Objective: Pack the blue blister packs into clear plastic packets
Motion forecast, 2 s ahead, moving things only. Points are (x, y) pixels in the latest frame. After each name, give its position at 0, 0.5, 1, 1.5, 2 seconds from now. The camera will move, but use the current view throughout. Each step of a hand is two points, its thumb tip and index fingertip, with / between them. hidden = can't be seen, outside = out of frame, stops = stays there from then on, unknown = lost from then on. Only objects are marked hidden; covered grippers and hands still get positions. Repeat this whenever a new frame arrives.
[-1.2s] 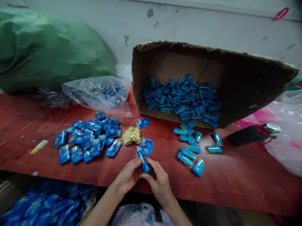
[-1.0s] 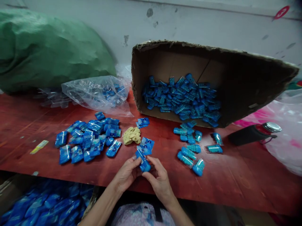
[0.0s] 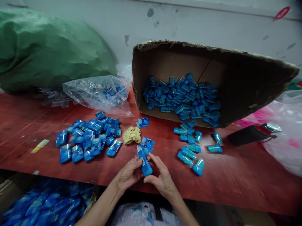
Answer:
blue pack in printed sleeve: (145, 163) (146, 163) (122, 152) hidden hidden
pile of sleeved blue packs: (88, 139) (88, 139) (88, 139) (87, 138) (50, 188)
left hand: (143, 159)/(147, 157) (146, 161)/(151, 159) (111, 154)/(114, 157) (90, 127)/(90, 123) (51, 179)/(55, 167)
right hand: (143, 178)/(148, 154) (147, 175)/(148, 154) (122, 155)/(121, 148) (95, 155)/(98, 138) (65, 201)/(59, 178)

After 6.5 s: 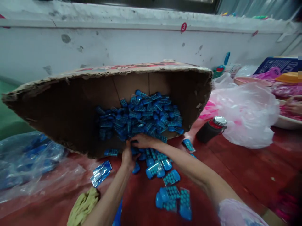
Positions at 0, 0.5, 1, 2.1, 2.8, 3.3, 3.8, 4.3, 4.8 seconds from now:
bunch of blue blister packs: (145, 157) (166, 172) (165, 176) (163, 190) stops
crumpled yellow cloth: (84, 206) (84, 206) (84, 206) (89, 217) outside stops
blue printed plastic sleeve: (111, 209) (111, 209) (111, 209) outside outside outside outside outside outside
blue blister pack: hidden hidden hidden (136, 189) (136, 189) (136, 189) (136, 189) (136, 192) (128, 214)
left hand: (129, 140)/(131, 139) (136, 157)/(133, 151) (135, 154)/(132, 151) (83, 225)/(86, 207) outside outside outside outside outside
right hand: (132, 145)/(128, 145) (161, 178)/(157, 165) (160, 195)/(153, 182) outside outside outside outside (129, 196)/(133, 192) (131, 213)/(128, 202)

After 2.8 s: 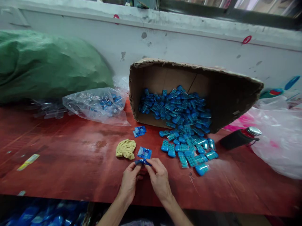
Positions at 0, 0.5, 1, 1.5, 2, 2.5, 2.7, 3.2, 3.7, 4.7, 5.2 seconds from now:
blue printed plastic sleeve: (142, 162) (142, 164) (142, 164) (141, 165) (141, 164) (142, 164) (141, 164) (140, 164) (141, 165) (145, 170) (144, 168)
blue blister pack: (165, 146) (165, 146) (165, 146) (165, 147) (159, 155) (155, 167) (154, 169) (154, 168) (153, 171) (149, 179) (149, 171)
left hand: (143, 164)/(142, 162) (142, 163)/(142, 163) (145, 161)/(143, 165) (141, 163)/(140, 166) (139, 164)/(139, 169) (139, 163)/(140, 167) (138, 163)/(140, 166) (138, 161)/(140, 165) (139, 161)/(140, 164) (145, 171)/(150, 169) (147, 167)/(150, 166)
right hand: (148, 165)/(144, 161) (148, 162)/(148, 168) (147, 161)/(147, 168) (160, 147)/(161, 148) (160, 156)/(158, 150) (157, 169)/(154, 164) (156, 171)/(153, 167) (156, 172)/(151, 166) (154, 171)/(150, 166) (153, 192)/(149, 159) (152, 176)/(150, 166)

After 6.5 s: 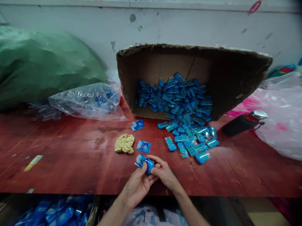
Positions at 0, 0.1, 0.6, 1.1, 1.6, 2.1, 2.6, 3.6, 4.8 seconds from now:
blue printed plastic sleeve: (143, 163) (143, 163) (141, 165) (67, 154) stops
blue blister pack: (147, 165) (146, 165) (144, 166) (69, 154) stops
blue printed plastic sleeve: (143, 146) (143, 146) (143, 146) (143, 146) (144, 146) (142, 155) (140, 157) (140, 157) (136, 160)
blue blister pack: (170, 144) (170, 144) (170, 144) (170, 144) (170, 144) (170, 144) (170, 144) (154, 153) (148, 161)
left hand: (148, 163)/(151, 161) (148, 165)/(151, 162) (145, 167)/(148, 165) (114, 152)/(110, 143) (128, 151)/(125, 143) (145, 154)/(145, 153) (144, 152)/(144, 154) (138, 157)/(140, 162) (135, 156)/(137, 160)
right hand: (150, 170)/(146, 157) (149, 170)/(146, 157) (146, 173)/(143, 158) (125, 148)/(124, 144) (150, 147)/(148, 147) (148, 153)/(148, 145) (147, 152)/(146, 158) (156, 158)/(154, 148) (155, 166)/(146, 160)

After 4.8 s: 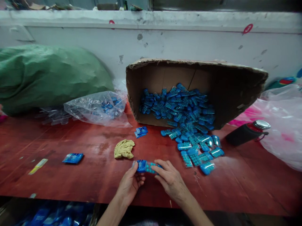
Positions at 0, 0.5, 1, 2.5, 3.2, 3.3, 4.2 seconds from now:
blue printed plastic sleeve: (140, 166) (140, 164) (139, 164) (141, 164) (145, 165) (144, 165) (148, 169)
blue blister pack: (152, 168) (153, 166) (152, 167) (148, 170) (150, 169) (149, 169) (151, 174)
left hand: (139, 163)/(140, 167) (139, 161)/(140, 166) (137, 162)/(139, 166) (145, 163)/(146, 165) (147, 163)/(148, 162) (146, 162)/(147, 163) (151, 171)/(154, 167)
right hand: (159, 174)/(150, 167) (159, 173)/(151, 164) (158, 174)/(151, 164) (151, 178)/(150, 168) (153, 176)/(153, 168) (152, 176)/(152, 168) (151, 189)/(151, 161)

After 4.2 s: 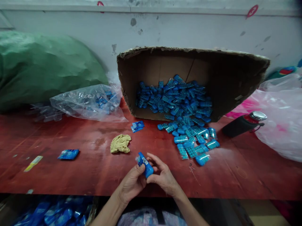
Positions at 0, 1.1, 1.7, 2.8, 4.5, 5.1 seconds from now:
blue printed plastic sleeve: (143, 163) (144, 163) (87, 155) stops
blue blister pack: (147, 167) (147, 165) (88, 155) stops
small stack of blue printed sleeves: (137, 126) (137, 126) (137, 126) (139, 140) (143, 142) (145, 140)
left hand: (146, 164)/(150, 161) (147, 164)/(151, 162) (103, 150)/(110, 147) (135, 139)/(133, 133) (141, 137)/(141, 139) (141, 138)/(143, 133)
right hand: (146, 181)/(147, 155) (151, 168)/(149, 155) (143, 139)/(139, 133) (140, 139)/(141, 134) (146, 137)/(143, 137) (149, 139)/(147, 134)

